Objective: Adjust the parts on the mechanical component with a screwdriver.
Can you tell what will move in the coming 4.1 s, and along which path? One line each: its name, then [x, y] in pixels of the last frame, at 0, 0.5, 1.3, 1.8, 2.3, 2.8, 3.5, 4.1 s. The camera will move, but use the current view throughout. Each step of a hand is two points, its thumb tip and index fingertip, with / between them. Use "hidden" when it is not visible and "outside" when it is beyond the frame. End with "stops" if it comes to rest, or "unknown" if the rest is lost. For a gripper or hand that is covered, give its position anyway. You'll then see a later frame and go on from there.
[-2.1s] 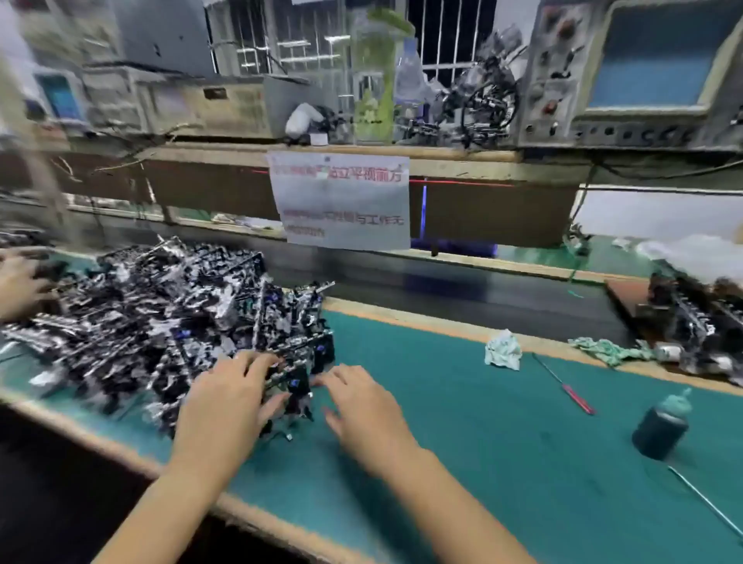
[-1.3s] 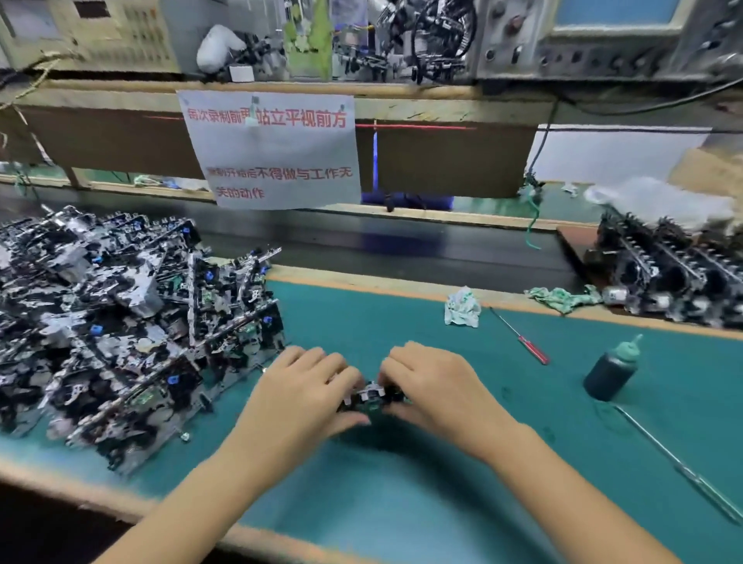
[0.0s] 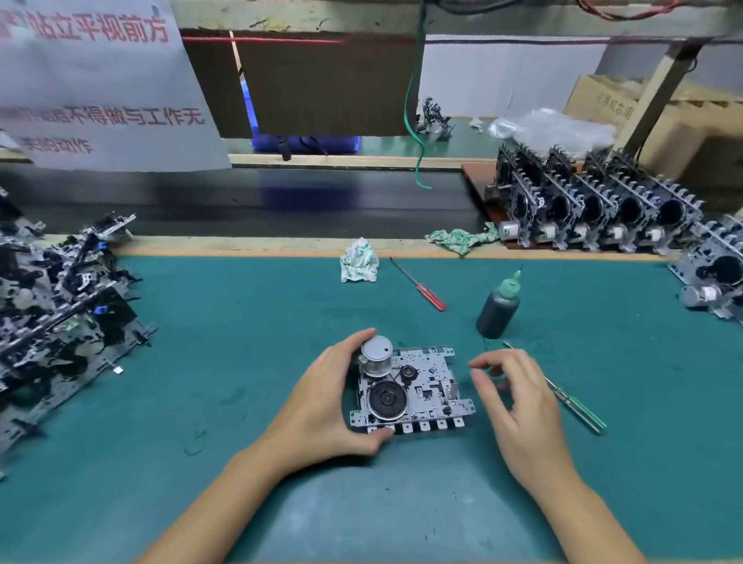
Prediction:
metal cassette mechanism with motor: [409, 390] [411, 394] [390, 367] stops
green-handled screwdriver: [560, 393] [560, 393] [560, 393] [509, 374] [463, 396] [470, 405] [486, 412] [495, 418]
left hand: [394, 437]/[383, 331] [397, 457]/[387, 334] [349, 310]/[434, 339] [373, 319]/[425, 343] [368, 317]/[425, 349] [365, 317]/[422, 349] [360, 324]/[418, 349] [335, 316]/[417, 348]
right hand: [478, 370]/[471, 372] [424, 455]/[417, 322] [401, 400]/[380, 406] [486, 359]/[493, 367] [416, 370]/[438, 410] [420, 377]/[445, 427] [418, 375]/[472, 421] [443, 354]/[464, 413]

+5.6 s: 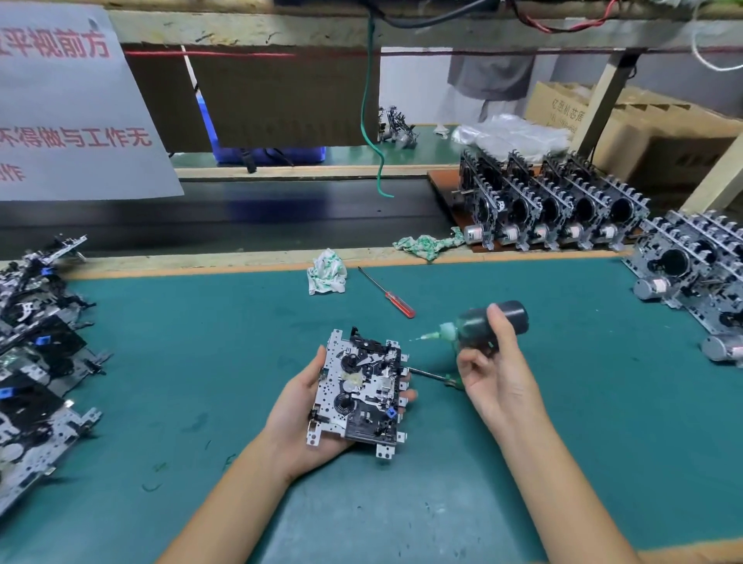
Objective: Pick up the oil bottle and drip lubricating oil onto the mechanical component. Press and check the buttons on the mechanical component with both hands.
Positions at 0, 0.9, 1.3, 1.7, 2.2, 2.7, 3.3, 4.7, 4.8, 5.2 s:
metal cassette mechanism with motor: [360, 392] [359, 391] [359, 390] [360, 387] [364, 406] [377, 433] [376, 433] [385, 439] [383, 437] [384, 430]
dark oil bottle with green nozzle: [482, 326] [461, 343] [465, 344] [471, 315] [454, 331] stops
left hand: [336, 344]/[392, 362] [334, 343]/[391, 363] [335, 343]/[391, 362] [312, 329]/[388, 363] [346, 340]/[407, 379] [345, 378]/[309, 428] [373, 489]/[307, 500] [384, 512]/[309, 503] [387, 507]/[308, 499] [380, 500]/[306, 490]
right hand: [486, 308]/[476, 315] [454, 317]/[459, 345] [443, 329]/[449, 339] [454, 321]/[486, 308] [453, 370]/[434, 329] [406, 476]/[441, 445] [400, 482]/[447, 467] [408, 486]/[459, 471] [412, 476]/[461, 469] [408, 476]/[460, 471]

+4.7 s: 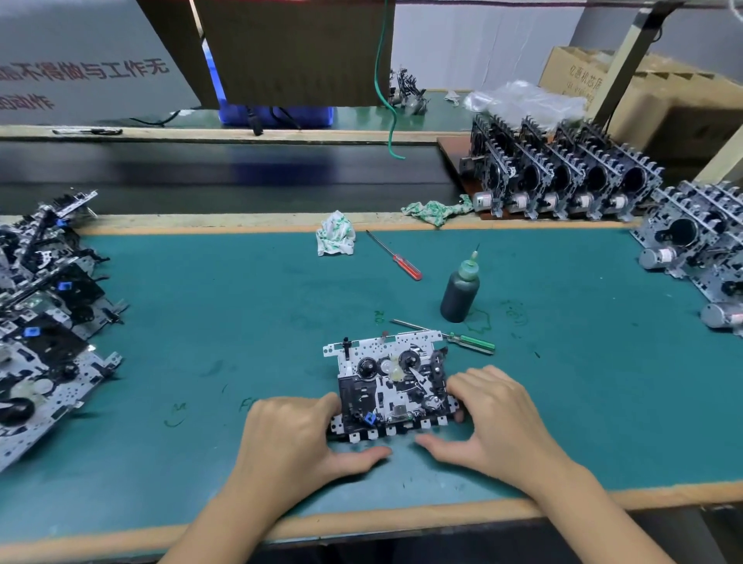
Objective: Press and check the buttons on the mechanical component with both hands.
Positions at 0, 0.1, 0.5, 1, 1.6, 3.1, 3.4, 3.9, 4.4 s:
metal cassette mechanism with motor: [392, 386] [391, 385] [391, 378] [394, 378] [389, 374] [389, 342] [392, 341] stops
left hand: [391, 448]/[321, 439] [394, 444]/[321, 435] [387, 438]/[317, 429] [379, 431]/[321, 427] [387, 428]/[320, 422] [368, 296]/[380, 285] [401, 311]/[410, 313] stops
right hand: [413, 428]/[461, 417] [417, 420]/[463, 416] [413, 419]/[462, 417] [415, 425]/[462, 418] [412, 418]/[455, 415] [397, 346]/[410, 317] [394, 351]/[402, 321] [398, 360]/[399, 320] [415, 370]/[415, 344]

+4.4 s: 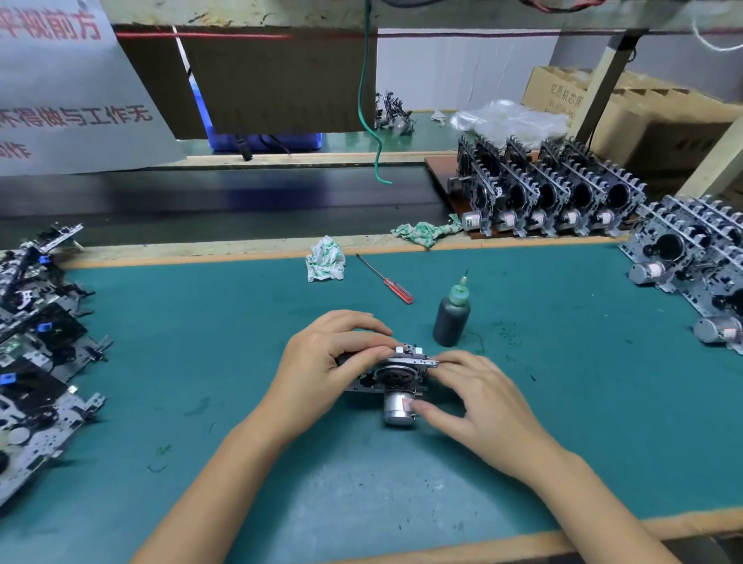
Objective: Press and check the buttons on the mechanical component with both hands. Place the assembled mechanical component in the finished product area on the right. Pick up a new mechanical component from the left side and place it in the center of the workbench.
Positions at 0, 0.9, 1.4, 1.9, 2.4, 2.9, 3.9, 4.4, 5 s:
metal cassette mechanism with motor: [387, 376] [388, 376] [378, 375] [624, 390] outside hidden hidden hidden hidden
metal cassette mechanism with motor: [28, 430] [28, 430] [28, 430] hidden hidden hidden outside [5, 479] [363, 376]
left hand: [388, 344]/[401, 345] [389, 345]/[397, 350] [373, 356]/[373, 348] [632, 342]/[627, 335] outside outside outside [65, 502]/[60, 435] [355, 429]/[353, 335]
right hand: [408, 403]/[408, 372] [414, 391]/[427, 385] [370, 358]/[395, 340] [625, 366]/[699, 392] outside outside outside [103, 417]/[94, 406] [363, 409]/[378, 399]

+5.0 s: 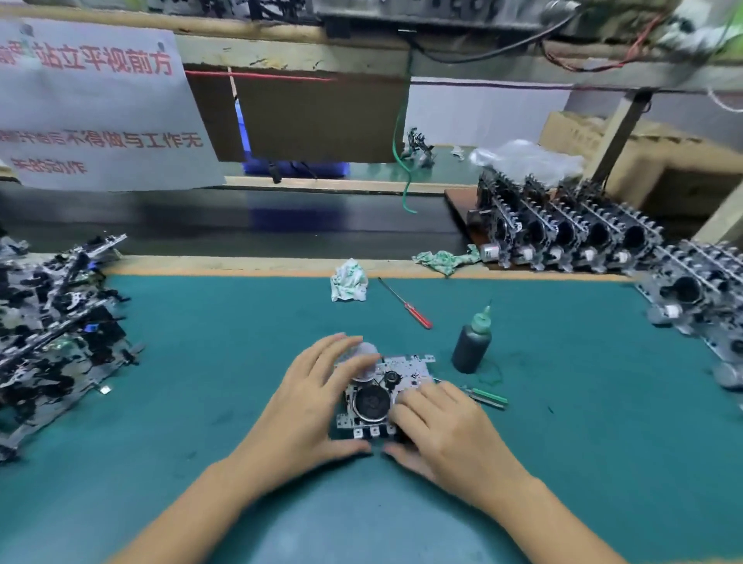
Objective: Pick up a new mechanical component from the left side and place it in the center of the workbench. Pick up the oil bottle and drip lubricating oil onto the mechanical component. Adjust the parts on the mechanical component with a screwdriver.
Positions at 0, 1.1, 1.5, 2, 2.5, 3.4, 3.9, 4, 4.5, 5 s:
metal cassette mechanism with motor: [389, 395] [403, 389] [410, 389] hidden hidden [374, 365] [380, 359] [399, 382] [410, 396] [404, 401]
dark oil bottle with green nozzle: [472, 343] [476, 343] [491, 330] [544, 332] [456, 346] [447, 344] [513, 321] [492, 319] [462, 337] [460, 337]
left hand: [376, 448]/[379, 355] [388, 455]/[379, 328] [407, 430]/[389, 320] unknown
right hand: [385, 429]/[400, 419] [446, 349]/[475, 327] [488, 322]/[496, 316] [565, 307]/[534, 323] [444, 315]/[450, 330] [441, 322]/[428, 333] [523, 304]/[503, 310] [481, 308]/[498, 314] [443, 338]/[470, 318] [408, 464]/[394, 333]

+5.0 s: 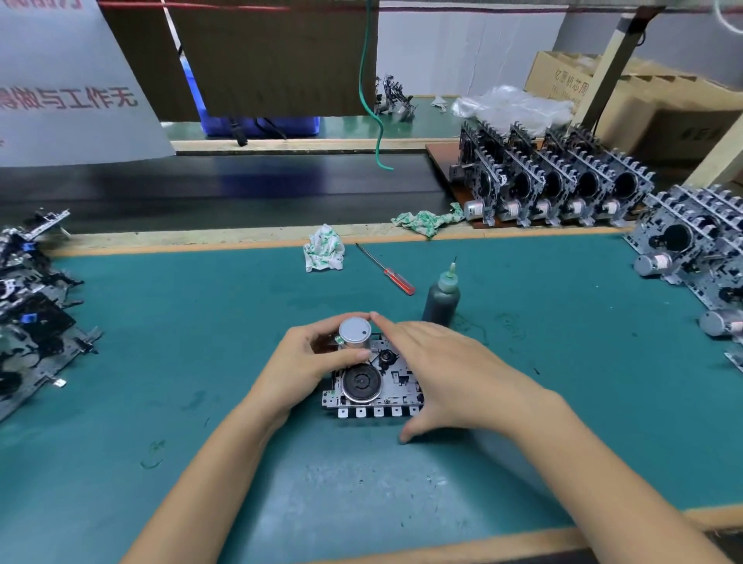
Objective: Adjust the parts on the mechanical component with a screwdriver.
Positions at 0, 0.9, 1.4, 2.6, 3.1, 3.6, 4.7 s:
metal cassette mechanism with motor: [381, 374] [343, 342] [350, 343] [361, 349] [360, 350] [360, 332] [366, 345]
green-handled screwdriver: [458, 355] [470, 361] [463, 386] [444, 384] [444, 391] [472, 372] [458, 378]
left hand: [373, 357]/[377, 319] [308, 285]/[387, 301] [313, 294]/[382, 314] [328, 297]/[390, 325] [327, 294]/[393, 325] [287, 283]/[385, 314] [306, 286]/[397, 323]
right hand: [388, 436]/[368, 303] [383, 336]/[395, 366] [419, 356]/[432, 367] [387, 350]/[436, 378] [388, 354]/[435, 387] [427, 333]/[445, 359] [409, 338]/[437, 375]

